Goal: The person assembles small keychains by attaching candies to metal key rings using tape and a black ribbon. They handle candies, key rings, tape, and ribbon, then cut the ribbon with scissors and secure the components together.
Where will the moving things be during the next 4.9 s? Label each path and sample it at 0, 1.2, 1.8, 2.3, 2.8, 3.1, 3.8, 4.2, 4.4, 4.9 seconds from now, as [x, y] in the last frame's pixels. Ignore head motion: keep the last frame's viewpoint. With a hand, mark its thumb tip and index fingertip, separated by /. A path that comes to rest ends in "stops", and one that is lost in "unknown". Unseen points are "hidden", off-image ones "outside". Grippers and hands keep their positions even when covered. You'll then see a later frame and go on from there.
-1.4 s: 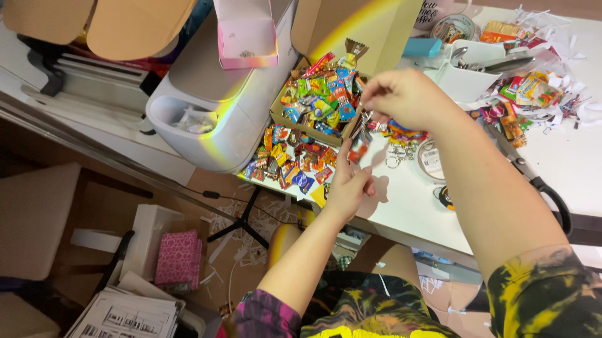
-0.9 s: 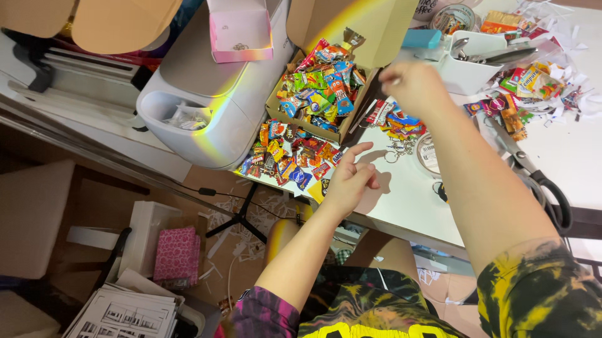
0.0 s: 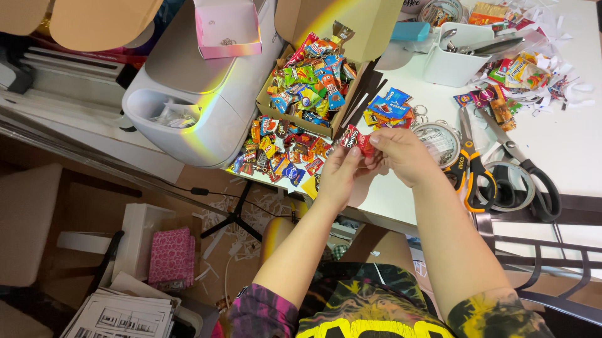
left hand: [356, 148]/[362, 147] [352, 148]/[358, 151] [353, 148]/[358, 150] [349, 148]/[355, 150] [348, 147]/[354, 150] [349, 148]/[355, 151] [350, 149]/[358, 151] [345, 147]/[354, 150] stops
right hand: [371, 139]/[364, 145] [355, 165]/[366, 132] [362, 155]/[364, 141] [374, 140]/[369, 133] [379, 139]/[372, 136] [376, 140]/[372, 136] [375, 145]/[374, 136] [376, 142]/[375, 135] [369, 144]/[369, 139] [380, 145]/[384, 148]

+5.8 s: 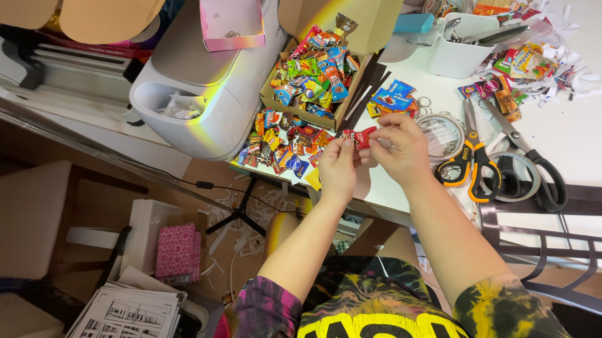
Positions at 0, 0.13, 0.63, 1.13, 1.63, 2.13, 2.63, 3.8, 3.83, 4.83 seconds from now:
right hand: [373, 138]/[372, 134] [371, 140]/[371, 136] [378, 136]/[385, 138] [374, 136]/[376, 137] [377, 138]/[376, 135] [362, 142]/[363, 130] [360, 144]/[362, 124] [361, 141]/[361, 137] [360, 141]/[361, 138] [354, 155]/[359, 137]

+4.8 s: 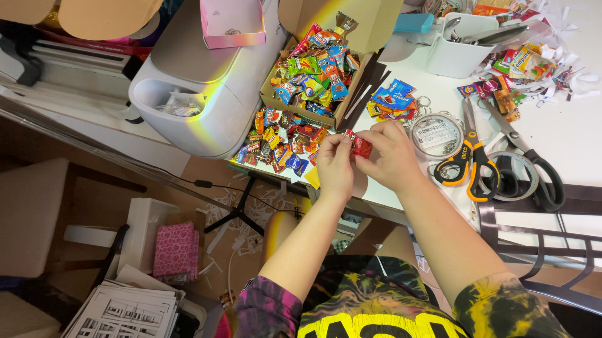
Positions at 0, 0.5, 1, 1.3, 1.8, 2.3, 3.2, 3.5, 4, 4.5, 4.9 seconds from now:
red candy wrapper packet: [358, 145] [361, 142] [363, 141] [364, 142] [361, 141] [369, 134] [368, 98] [338, 51] stops
blue Kisses wrapper: [397, 92] [397, 92] [397, 92] [397, 92] [397, 92] [397, 92] hidden hidden [394, 94] [386, 120] [379, 145]
left hand: [345, 138]/[348, 141] [360, 142]/[354, 127] [353, 145]/[345, 124] [352, 144]/[341, 123] [356, 144]/[337, 124] [356, 143]/[337, 120] [382, 170]/[384, 167] [379, 171]/[383, 167] [383, 168]/[390, 166] [375, 160]/[376, 147] [376, 155]/[379, 147]
right hand: [352, 154]/[358, 135] [362, 146]/[364, 136] [363, 147]/[367, 135] [361, 147]/[364, 132] [362, 149]/[362, 132] [378, 128]/[381, 120] [380, 92]/[383, 87] [393, 65]/[395, 51] [394, 117]/[396, 102] [401, 139]/[397, 136] [398, 151]/[383, 143]

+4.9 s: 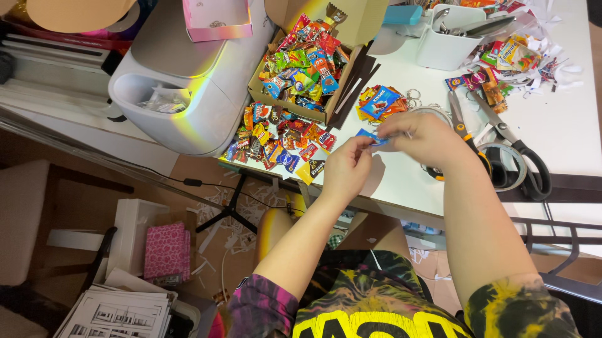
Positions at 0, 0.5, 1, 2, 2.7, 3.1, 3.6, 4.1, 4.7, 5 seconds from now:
blue Kisses wrapper: [372, 138] [367, 146] [361, 141] [361, 143] [361, 141] [363, 153] [364, 162] [352, 130] [375, 107] [373, 105]
blue Kisses wrapper: [380, 102] [378, 107] [360, 136] [359, 141] [359, 139] [356, 136] [353, 132] [350, 128] [373, 105] [371, 104]
Hershey's wrapper strip with white back: hidden hidden [380, 106] hidden [382, 101] [370, 137] [368, 140] [380, 156] [372, 157] [372, 159]
Hershey's wrapper strip with white back: hidden hidden hidden hidden [382, 103] [354, 130] [357, 132] [380, 158] [372, 159] [371, 161]
left hand: [368, 148]/[372, 141] [363, 147]/[363, 137] [360, 144]/[356, 133] [358, 145]/[358, 132] [356, 144]/[357, 131] [352, 136]/[355, 133] [358, 141]/[360, 140] [351, 146]/[345, 126] [370, 165]/[368, 146] [383, 196]/[377, 178]
right hand: [391, 144]/[376, 137] [385, 120]/[380, 115] [389, 146]/[374, 143] [403, 100]/[396, 92] [395, 107]/[389, 101] [382, 142]/[372, 148] [377, 148]/[374, 141] [385, 162]/[384, 149] [386, 125]/[384, 115] [390, 130]/[388, 124]

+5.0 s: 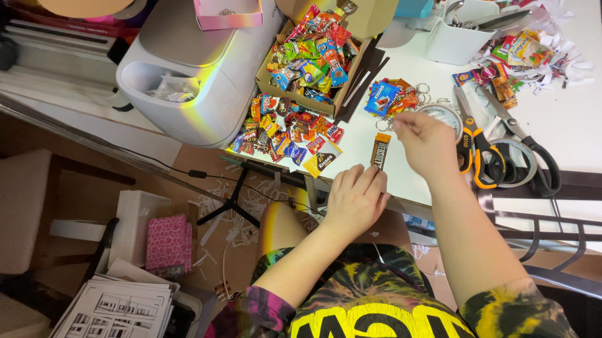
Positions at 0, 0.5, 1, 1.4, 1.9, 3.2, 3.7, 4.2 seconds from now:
Hershey's wrapper strip with white back: [379, 153] [374, 169] [368, 174] [349, 177] [350, 175] [381, 172] stops
Hershey's wrapper strip with white back: [379, 155] [379, 167] [377, 171] [385, 161] [364, 159] stops
white tape roll: [437, 126] [437, 126] [437, 126] [437, 126] [436, 124] [420, 197] [414, 197] [450, 172]
left hand: [389, 190]/[384, 172] [358, 173]/[355, 168] [351, 184]/[345, 178] [339, 186]/[333, 182] [341, 188]/[333, 188] [380, 211]/[381, 204] [379, 213]/[371, 195] [376, 207]/[370, 179]
right hand: [398, 124]/[395, 118] [399, 162]/[397, 149] [391, 164]/[396, 159] [407, 154]/[415, 150] [407, 147]/[416, 134] [394, 217]/[401, 210] [383, 217]/[388, 208] [408, 189]/[420, 181]

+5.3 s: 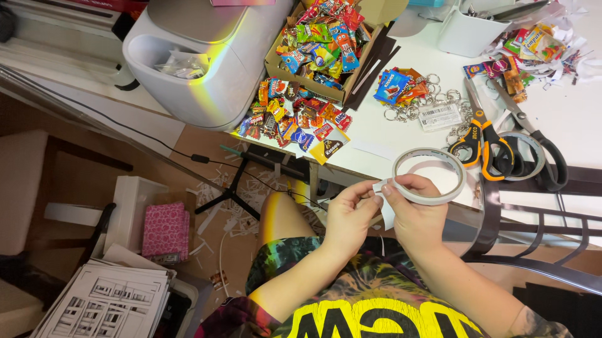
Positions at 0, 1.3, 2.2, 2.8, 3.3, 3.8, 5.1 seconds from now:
left hand: [381, 198]/[378, 183] [369, 190]/[368, 185] [365, 190]/[363, 183] [372, 193]/[372, 182] [370, 194]/[372, 184] [372, 193]/[369, 187] [372, 189]/[372, 186]
right hand: [385, 186]/[400, 180] [377, 192]/[389, 187] [391, 187]/[404, 180] [385, 189]/[398, 179] [385, 189]/[399, 179] [378, 191]/[391, 183] [374, 190]/[386, 180]

